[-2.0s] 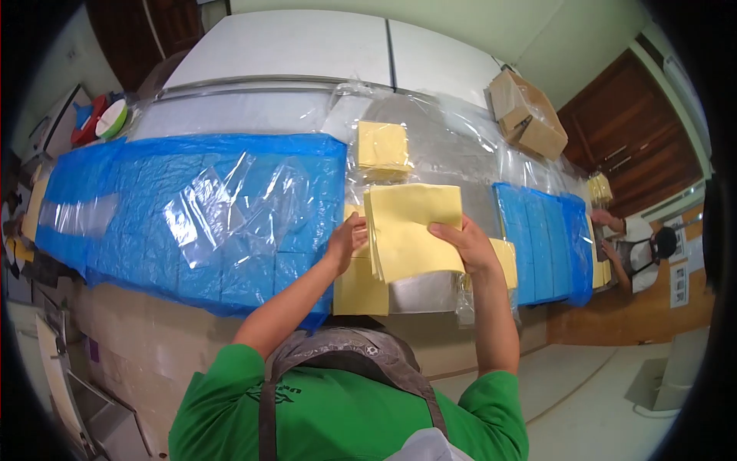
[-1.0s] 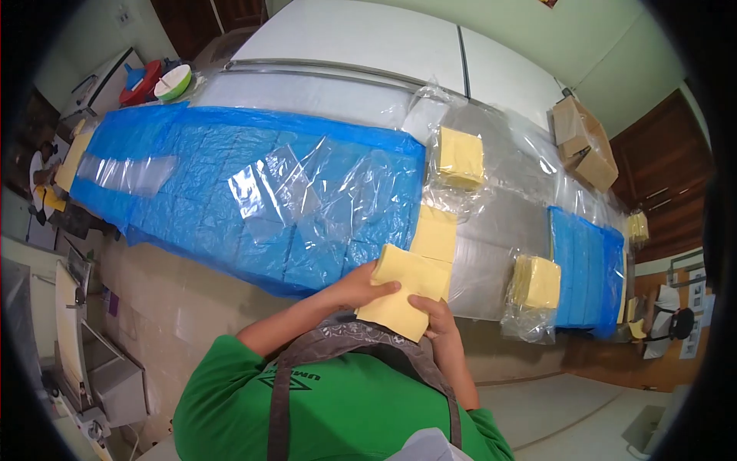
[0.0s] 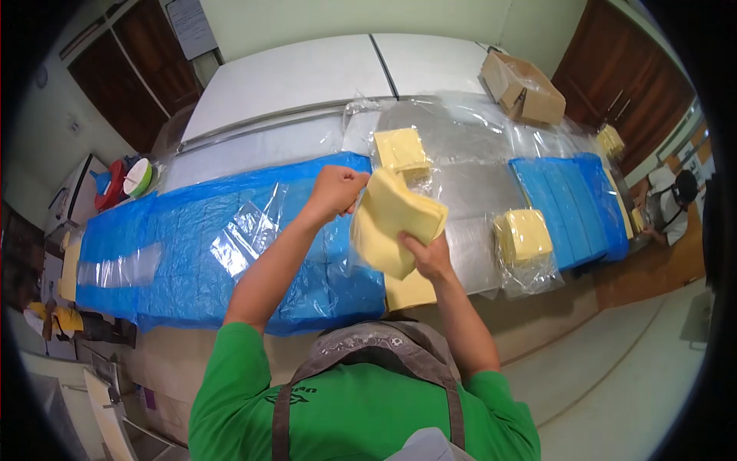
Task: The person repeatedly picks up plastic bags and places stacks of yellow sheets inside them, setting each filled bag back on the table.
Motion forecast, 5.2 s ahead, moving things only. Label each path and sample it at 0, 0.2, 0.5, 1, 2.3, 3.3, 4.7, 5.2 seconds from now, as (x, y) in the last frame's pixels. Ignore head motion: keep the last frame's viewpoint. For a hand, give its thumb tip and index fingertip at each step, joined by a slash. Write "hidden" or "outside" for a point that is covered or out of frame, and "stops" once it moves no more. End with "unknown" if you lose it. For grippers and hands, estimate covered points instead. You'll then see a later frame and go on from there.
stack of yellow sheets: (396, 222) (374, 247) (393, 249) (373, 245) (354, 216) (319, 267) (310, 271) (309, 273)
clear plastic bag: (359, 225) (365, 234) (386, 240) (373, 248) (370, 233) (331, 278) (320, 282) (318, 283)
left hand: (366, 175)/(363, 190) (382, 178)/(375, 188) (378, 231)/(372, 237) (441, 279)/(438, 272) (329, 206)/(351, 202) (290, 264)/(311, 254) (306, 313)/(313, 301) (300, 314)/(310, 311)
right hand: (400, 232)/(403, 209) (376, 250)/(379, 227) (391, 246)/(384, 240) (382, 257)/(380, 246) (354, 232)/(360, 187) (277, 273)/(271, 251) (286, 273)/(285, 249) (278, 274)/(283, 247)

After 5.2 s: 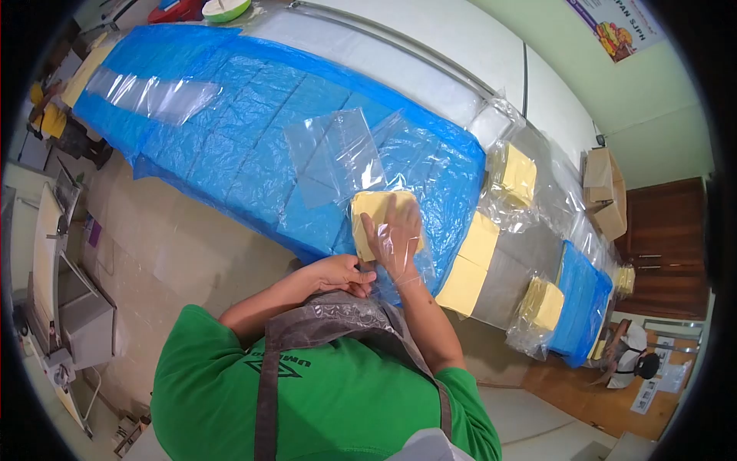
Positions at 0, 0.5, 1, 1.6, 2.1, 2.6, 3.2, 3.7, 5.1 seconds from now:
stack of yellow sheets: (385, 225) (386, 223) (387, 223) (445, 227) (533, 299) (543, 207) (529, 172) stops
clear plastic bag: (388, 241) (386, 240) (389, 239) (445, 237) (533, 319) (538, 222) (525, 185) (517, 184) (517, 184)
pile of empty clear plastic bags: (336, 156) (336, 156) (336, 156) (336, 156) (336, 156) (336, 156) (336, 156) (357, 151) (310, 110)
large blue plastic cover: (276, 141) (276, 141) (276, 141) (276, 141) (276, 141) (276, 141) (276, 141) (276, 141) (309, 152)
left hand: (373, 271)/(375, 268) (372, 262)/(362, 263) (368, 266)/(361, 278) (426, 208)/(424, 213) (545, 299)/(535, 311) (545, 169)/(537, 177) (526, 169)/(514, 150) (426, 205)/(424, 180) (409, 222)/(405, 219)
right hand: (369, 215)/(393, 192) (378, 211)/(402, 192) (414, 235)/(421, 256) (465, 242)/(452, 238) (544, 307)/(509, 289) (557, 219)/(546, 202) (540, 179)/(546, 176) (532, 189)/(532, 185) (502, 287)/(509, 282)

